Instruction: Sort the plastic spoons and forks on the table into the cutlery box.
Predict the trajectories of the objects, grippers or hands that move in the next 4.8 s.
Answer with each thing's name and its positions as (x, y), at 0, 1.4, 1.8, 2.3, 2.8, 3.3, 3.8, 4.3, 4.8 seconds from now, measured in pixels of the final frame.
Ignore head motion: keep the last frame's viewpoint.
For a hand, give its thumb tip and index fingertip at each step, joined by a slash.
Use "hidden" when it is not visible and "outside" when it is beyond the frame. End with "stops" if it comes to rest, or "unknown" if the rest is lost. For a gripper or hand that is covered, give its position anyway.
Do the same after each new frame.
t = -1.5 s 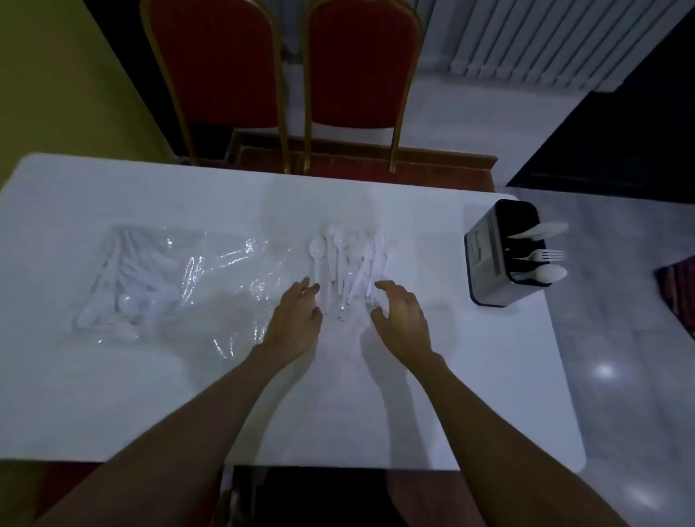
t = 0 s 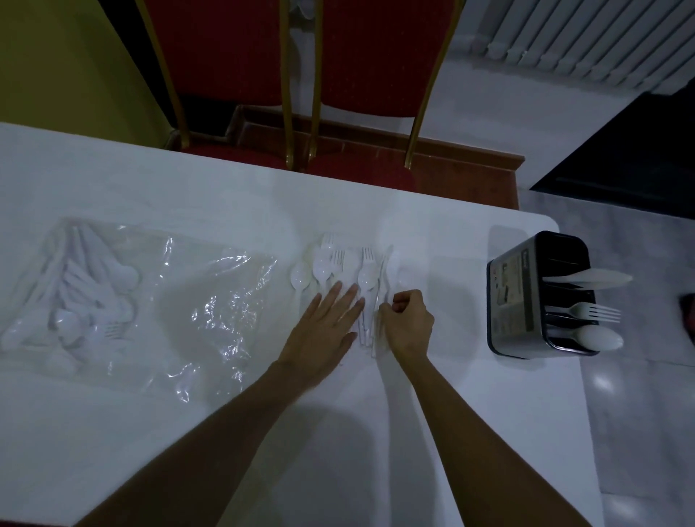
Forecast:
white plastic knife: (384, 285) (387, 293) (383, 294) (383, 297) (389, 288) (392, 285) (394, 286) (397, 285) (406, 287)
bunch of white plastic knives: hidden hidden hidden hidden hidden hidden (367, 288) (368, 290) (367, 302)
left hand: (352, 329)/(357, 300) (341, 342)/(343, 314) (337, 342)/(342, 317) (335, 338)/(340, 312) (353, 341)/(358, 314) (367, 315)/(350, 316) (372, 301)/(353, 307) (371, 308)/(352, 314) (368, 330)/(353, 326)
right hand: (388, 304)/(396, 299) (367, 308)/(386, 317) (370, 307)/(386, 311) (372, 304)/(389, 305) (389, 297)/(399, 300) (387, 292)/(391, 300) (391, 294)/(396, 300) (396, 299)/(401, 304) (401, 301)/(413, 314)

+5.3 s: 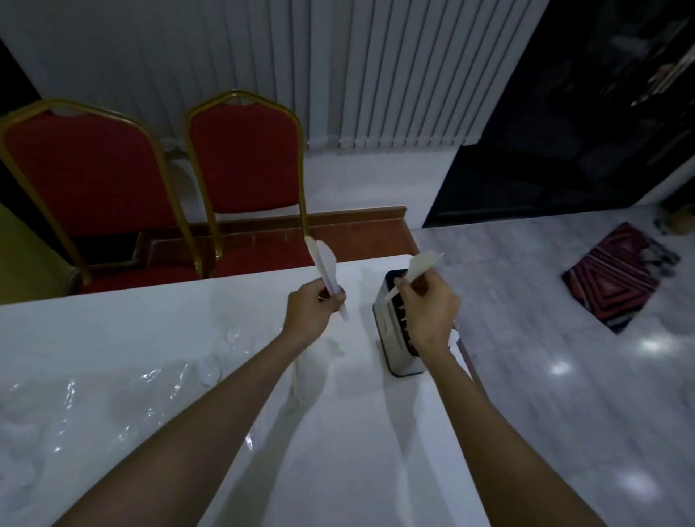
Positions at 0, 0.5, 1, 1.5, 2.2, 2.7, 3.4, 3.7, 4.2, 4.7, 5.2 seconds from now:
white plastic knife: (414, 273) (419, 285) (423, 288) (421, 296) stops
bunch of white plastic knives: (327, 274) (385, 258) (403, 269) (404, 294) stops
left hand: (345, 293)/(342, 292) (396, 267)/(393, 269) (409, 282)/(403, 281) (363, 308)/(367, 280) (229, 435)/(217, 396) (215, 425)/(214, 410) (242, 411)/(237, 416) (241, 413)/(232, 423) (246, 403)/(230, 408) (221, 408)/(216, 420) (242, 421)/(233, 425)
right hand: (403, 277)/(407, 281) (414, 291)/(418, 293) (431, 276)/(428, 284) (417, 281)/(417, 263) (250, 403)/(242, 391) (249, 387)/(261, 386) (271, 372)/(278, 376) (266, 370)/(273, 366) (266, 374)/(267, 383) (253, 374)/(261, 385) (261, 372)/(273, 384)

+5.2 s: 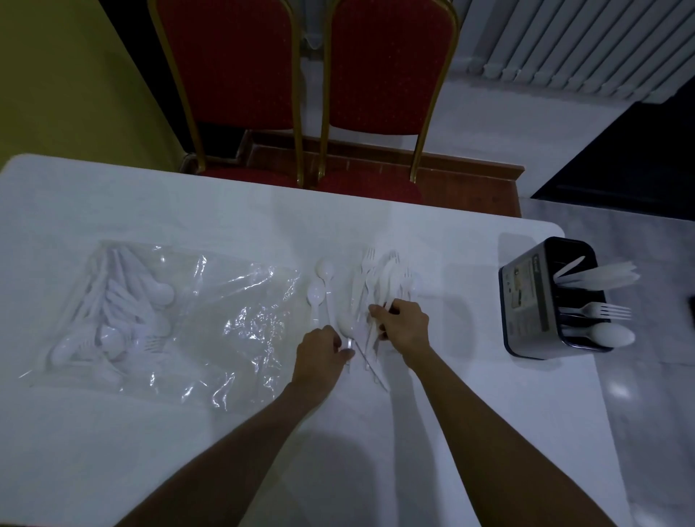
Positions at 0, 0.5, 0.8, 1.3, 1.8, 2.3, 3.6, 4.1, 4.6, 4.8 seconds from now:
bunch of white plastic knives: (386, 299) (398, 303) (398, 302) (404, 307) (386, 306) (395, 309) (422, 313) (428, 309) (454, 320) (497, 307)
bunch of white plastic knives: hidden hidden (350, 321) (333, 317) (342, 307) (350, 303) (385, 314) (353, 322) (362, 304) (390, 246)
left hand: (348, 345)/(339, 346) (349, 349)/(342, 358) (339, 351)/(324, 359) (301, 331)/(300, 322) (345, 342)/(340, 338) (362, 342)/(353, 342) (387, 343)/(378, 346) (366, 355)/(351, 353) (368, 339)/(367, 330) (408, 283)/(404, 278)
right hand: (374, 305)/(381, 320) (381, 313)/(388, 326) (380, 311)/(385, 324) (393, 317)/(401, 326) (371, 326)/(386, 339) (385, 324)/(395, 337) (406, 324)/(418, 336) (410, 319)/(419, 322) (445, 334)/(454, 344) (473, 320)/(487, 339)

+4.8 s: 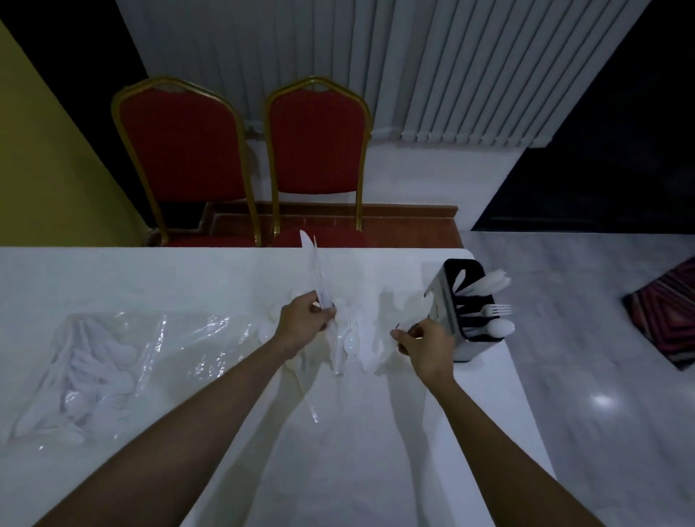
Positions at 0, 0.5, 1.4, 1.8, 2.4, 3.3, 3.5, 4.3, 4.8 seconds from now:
bunch of white plastic knives: (419, 321) (521, 281) (486, 282) (484, 284) (491, 282) stops
bunch of white plastic knives: (319, 280) (433, 220) (469, 281) stops
bunch of white plastic forks: hidden hidden hidden hidden hidden hidden (282, 370) (291, 330) (315, 325)
left hand: (335, 308)/(333, 305) (453, 248)/(444, 251) (454, 277)/(472, 269) (403, 297)/(418, 285) (285, 359)/(279, 361) (286, 375)/(280, 379) (287, 369)/(277, 372) (299, 319)/(290, 327) (314, 331)/(307, 334)
right hand: (392, 331)/(404, 344) (516, 274)/(519, 289) (497, 283)/(491, 290) (488, 281)/(492, 267) (352, 346)/(358, 353) (322, 347)/(332, 351) (355, 331)/(361, 330) (344, 327)/(352, 327) (341, 330)/(348, 336)

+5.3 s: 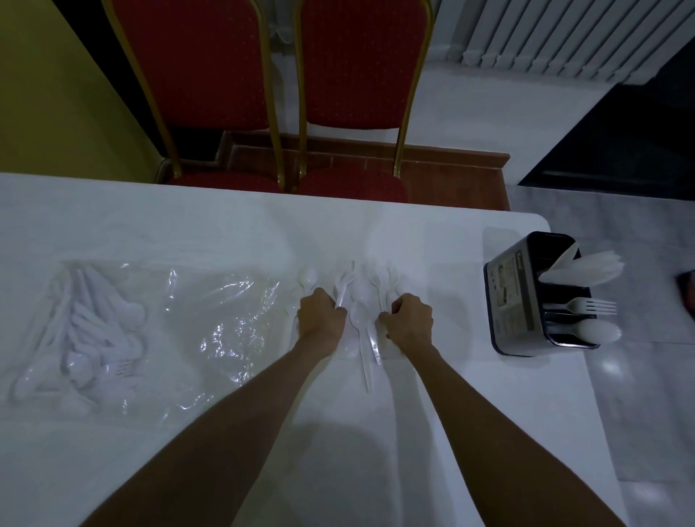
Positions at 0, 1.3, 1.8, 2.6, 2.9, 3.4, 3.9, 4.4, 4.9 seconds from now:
bunch of white plastic forks: (343, 289) (589, 249) (561, 294) (577, 302) stops
bunch of white plastic forks: (384, 291) (630, 279) (585, 296) (592, 303) stops
bunch of white plastic spoons: hidden hidden hidden (410, 305) (410, 305) (396, 306) (396, 312) (366, 319) (375, 308)
left hand: (336, 309)/(333, 312) (604, 286)/(595, 291) (563, 302)/(571, 282) (326, 343)/(326, 332) (322, 376)/(314, 378) (286, 335)/(277, 336) (298, 310)/(291, 314) (314, 318)/(300, 318) (304, 322)/(301, 329)
right hand: (384, 318)/(391, 319) (615, 289)/(614, 298) (610, 297)/(603, 299) (423, 332)/(426, 329) (401, 323)/(411, 321) (397, 335)/(409, 325) (390, 345)/(404, 331) (357, 344)/(374, 344) (366, 324)/(381, 320)

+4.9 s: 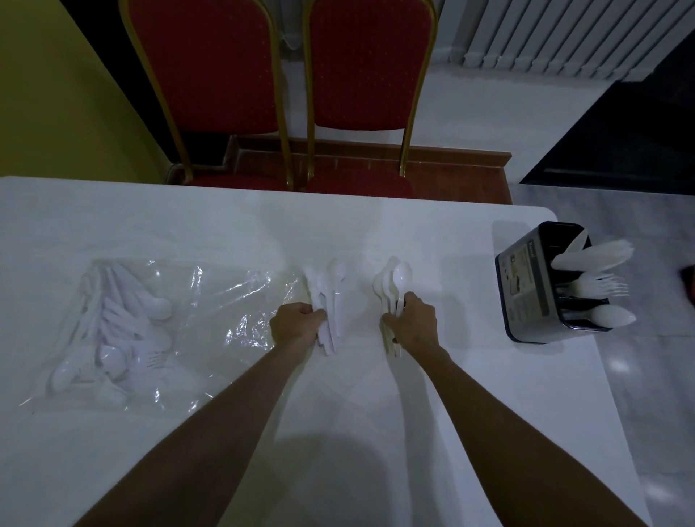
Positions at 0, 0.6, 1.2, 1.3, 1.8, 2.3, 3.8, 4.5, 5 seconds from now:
bunch of white plastic spoons: (324, 304) (328, 296) (340, 294) (340, 295) (376, 276) (480, 221) (568, 297) (595, 307) (595, 307)
bunch of white plastic spoons: (393, 299) (393, 298) (404, 303) (409, 305) (460, 298) (655, 297) (608, 311) stops
left hand: (325, 313)/(323, 319) (345, 302)/(326, 309) (337, 304)/(326, 301) (337, 305)/(329, 306) (377, 286)/(374, 293) (489, 248)/(494, 250) (592, 314)/(595, 298) (373, 317)/(378, 292) (283, 374)/(269, 352)
right hand: (384, 314)/(398, 310) (380, 313)/(396, 317) (396, 323)/(402, 319) (398, 325)/(404, 321) (444, 309)/(461, 319) (629, 298)/(637, 316) (648, 322)/(650, 305) (501, 307)/(492, 283) (314, 364)/(310, 350)

